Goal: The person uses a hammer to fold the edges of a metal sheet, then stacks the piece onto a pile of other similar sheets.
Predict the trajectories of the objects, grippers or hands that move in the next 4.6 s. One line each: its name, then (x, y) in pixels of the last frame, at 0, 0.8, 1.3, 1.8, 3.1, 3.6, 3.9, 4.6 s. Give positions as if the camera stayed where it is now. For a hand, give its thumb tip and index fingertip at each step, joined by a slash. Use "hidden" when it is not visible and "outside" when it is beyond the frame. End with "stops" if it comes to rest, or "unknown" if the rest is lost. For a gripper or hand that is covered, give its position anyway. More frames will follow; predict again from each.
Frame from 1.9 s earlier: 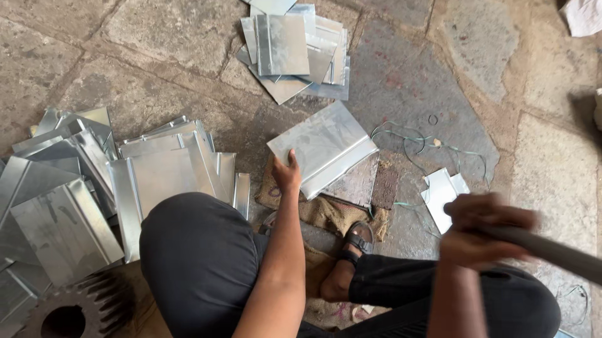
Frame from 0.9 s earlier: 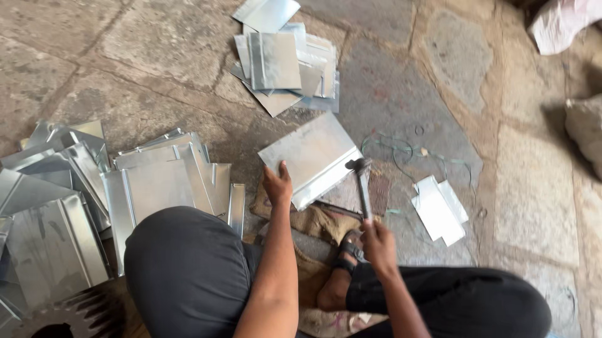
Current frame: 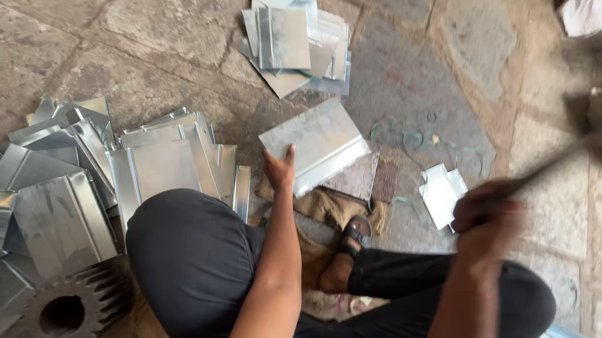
ball-peen hammer: (541, 172) (584, 199) (427, 156) (394, 178) (442, 183) (573, 203) (391, 182) (395, 190)
ridged metal sheet: (315, 145) (315, 145) (313, 141) (315, 146) (326, 148) (326, 145) (325, 145) (330, 142)
left hand: (294, 146)/(267, 149) (293, 145)/(272, 149) (290, 144)/(268, 147) (293, 146)/(267, 151) (300, 145)/(279, 150) (301, 142)/(278, 147) (303, 140)/(281, 144) (305, 143)/(283, 149)
right hand: (502, 211)/(471, 205) (557, 220)/(513, 199) (421, 191)/(410, 204) (397, 195)/(397, 199) (413, 205)/(402, 213) (526, 224)/(493, 206) (387, 210)/(381, 215) (394, 208)/(388, 219)

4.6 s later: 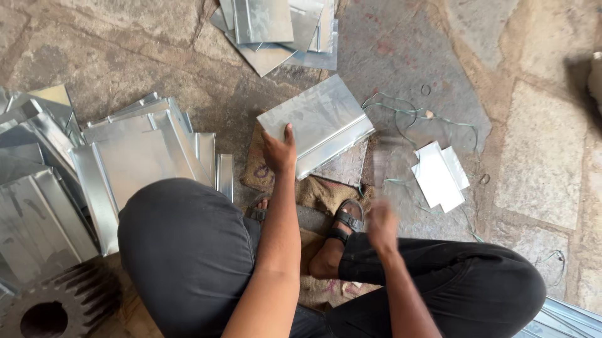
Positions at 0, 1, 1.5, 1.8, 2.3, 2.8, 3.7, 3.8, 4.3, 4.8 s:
ball-peen hammer: (384, 177) (535, 169) (390, 166) (549, 209) (420, 150) (355, 180) (515, 174) (549, 234) (398, 161) (346, 193)
left hand: (289, 127)/(266, 134) (289, 127)/(267, 134) (289, 125)/(269, 133) (289, 128)/(272, 137) (290, 125)/(272, 133) (294, 123)/(275, 129) (295, 122)/(276, 127) (295, 121)/(277, 127) (294, 122)/(276, 128) (293, 121)/(272, 125)
right hand: (383, 196)/(376, 206) (477, 212)/(456, 205) (387, 203)/(380, 206) (505, 231)/(481, 210) (411, 206)/(401, 209) (363, 210)/(364, 215) (457, 228)/(452, 225) (504, 240)/(486, 225) (402, 215)/(400, 219) (364, 222)/(362, 225)

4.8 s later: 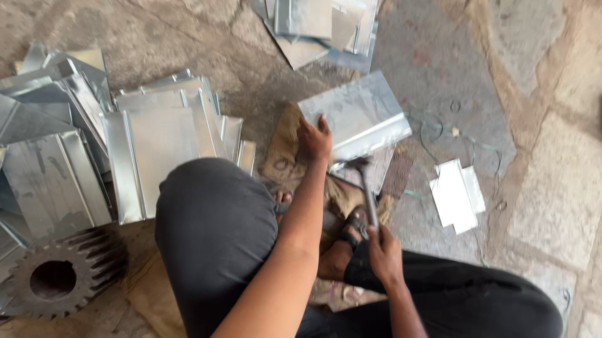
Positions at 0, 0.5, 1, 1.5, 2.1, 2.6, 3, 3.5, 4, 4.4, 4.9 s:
ball-peen hammer: (368, 195) (550, 280) (530, 205) (386, 194) (360, 193) (408, 198) (439, 178) (405, 172) (425, 165) (417, 163) (377, 173)
left hand: (325, 115)/(304, 116) (325, 119)/(308, 123) (325, 116)/(309, 121) (315, 115)/(308, 118) (310, 118)/(307, 121) (310, 118)/(309, 123) (319, 117)/(307, 121) (324, 116)/(305, 122) (320, 119)/(298, 123) (316, 119)/(297, 125) (314, 117)/(295, 117)
right hand: (382, 227)/(379, 230) (472, 251)/(457, 241) (478, 254)/(459, 240) (387, 230)/(381, 235) (372, 223)/(370, 228) (389, 228)/(384, 229) (425, 227)/(413, 230) (399, 216)/(392, 223) (403, 202)/(395, 209) (402, 203)/(394, 207) (371, 201)/(372, 200)

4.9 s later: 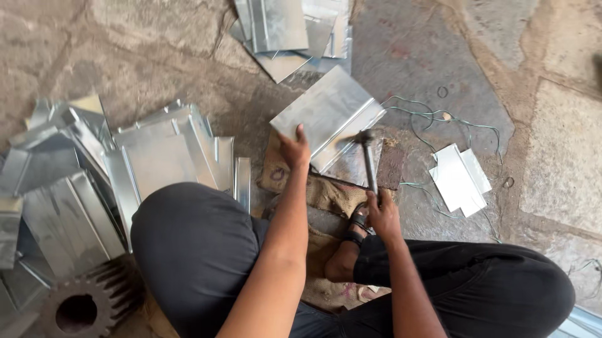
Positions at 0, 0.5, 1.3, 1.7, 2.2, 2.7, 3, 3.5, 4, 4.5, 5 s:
ball-peen hammer: (370, 166) (368, 170) (375, 166) (470, 178) (424, 150) (432, 138) (381, 148) (377, 156) (368, 156) (390, 164) (416, 156)
ridged metal sheet: (328, 117) (320, 138) (323, 141) (318, 139) (316, 139) (313, 140) (307, 139) (310, 138) (315, 141) (340, 133) (334, 141)
left hand: (300, 124)/(283, 127) (292, 145)/(269, 148) (338, 152)/(338, 132) (334, 153)/(337, 128) (333, 153)/(336, 128) (337, 150)/(332, 129) (337, 147)/(331, 126) (344, 162)/(326, 130) (291, 121)/(286, 124) (336, 154)/(349, 147) (349, 163)/(335, 129)
right hand: (369, 195)/(371, 194) (367, 190)/(375, 182) (370, 181)/(380, 174) (430, 198)/(452, 190) (407, 183)/(420, 171) (416, 169)/(428, 158) (383, 164)/(390, 155) (375, 174)/(383, 165) (368, 171)/(375, 162) (392, 171)/(393, 165) (406, 165)/(413, 162)

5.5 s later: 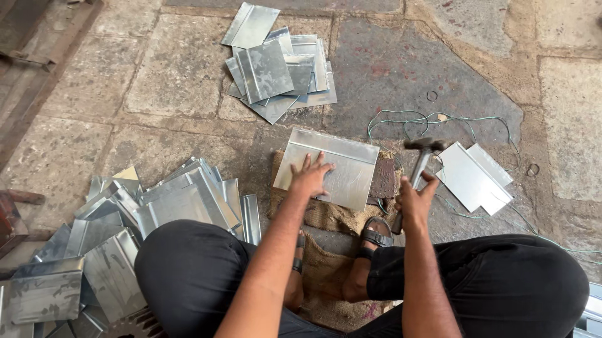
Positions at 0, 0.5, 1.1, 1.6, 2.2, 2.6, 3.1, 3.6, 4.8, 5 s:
ball-peen hammer: (418, 172) (396, 172) (387, 171) (383, 157) (455, 150) (390, 133) (388, 144) (403, 146) (377, 160) (378, 164)
ridged metal sheet: (326, 169) (326, 178) (330, 175) (318, 184) (317, 184) (317, 180) (316, 174) stops
left hand: (331, 193)/(329, 165) (350, 180)/(337, 163) (347, 166)/(328, 147) (341, 178)/(342, 158) (337, 171)/(335, 151) (338, 170)/(336, 148) (336, 164)/(332, 143) (333, 165)/(329, 143) (334, 163)/(329, 140) (339, 164)/(332, 140)
right hand: (402, 179)/(419, 176) (386, 184)/(402, 176) (380, 191)/(394, 178) (375, 179)/(381, 176) (414, 169)/(406, 171) (388, 170)/(385, 170) (382, 178)/(384, 181) (389, 180)/(386, 186) (375, 183)/(375, 195) (374, 185)/(378, 192)

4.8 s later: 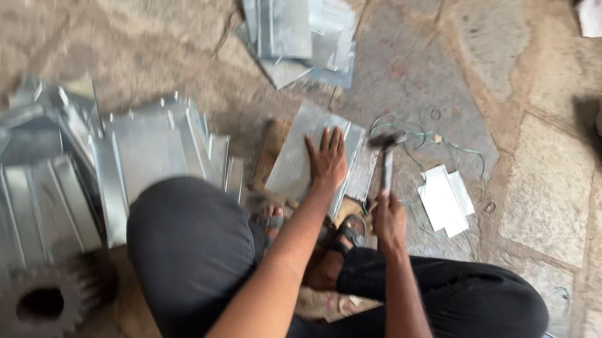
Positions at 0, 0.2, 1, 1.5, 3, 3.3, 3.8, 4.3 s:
ball-peen hammer: (387, 169) (382, 172) (395, 170) (379, 179) (384, 183) (379, 174) (362, 191) (388, 184)
ridged metal sheet: (315, 159) (316, 160) (319, 148) (318, 152) (316, 138) (317, 136) (320, 135) (322, 131)
left hand: (336, 156)/(338, 130) (340, 158)/(341, 131) (316, 142)/(290, 126) (315, 137)/(285, 122) (307, 130)/(282, 126) (308, 131)/(280, 126) (308, 125)/(286, 125) (308, 125)/(287, 126)
right hand: (379, 190)/(372, 202) (375, 191)/(372, 197) (395, 193)/(383, 202) (378, 195)/(372, 204) (376, 200)/(369, 209) (373, 202)/(368, 210) (369, 210)/(373, 214) (382, 210)/(376, 219)

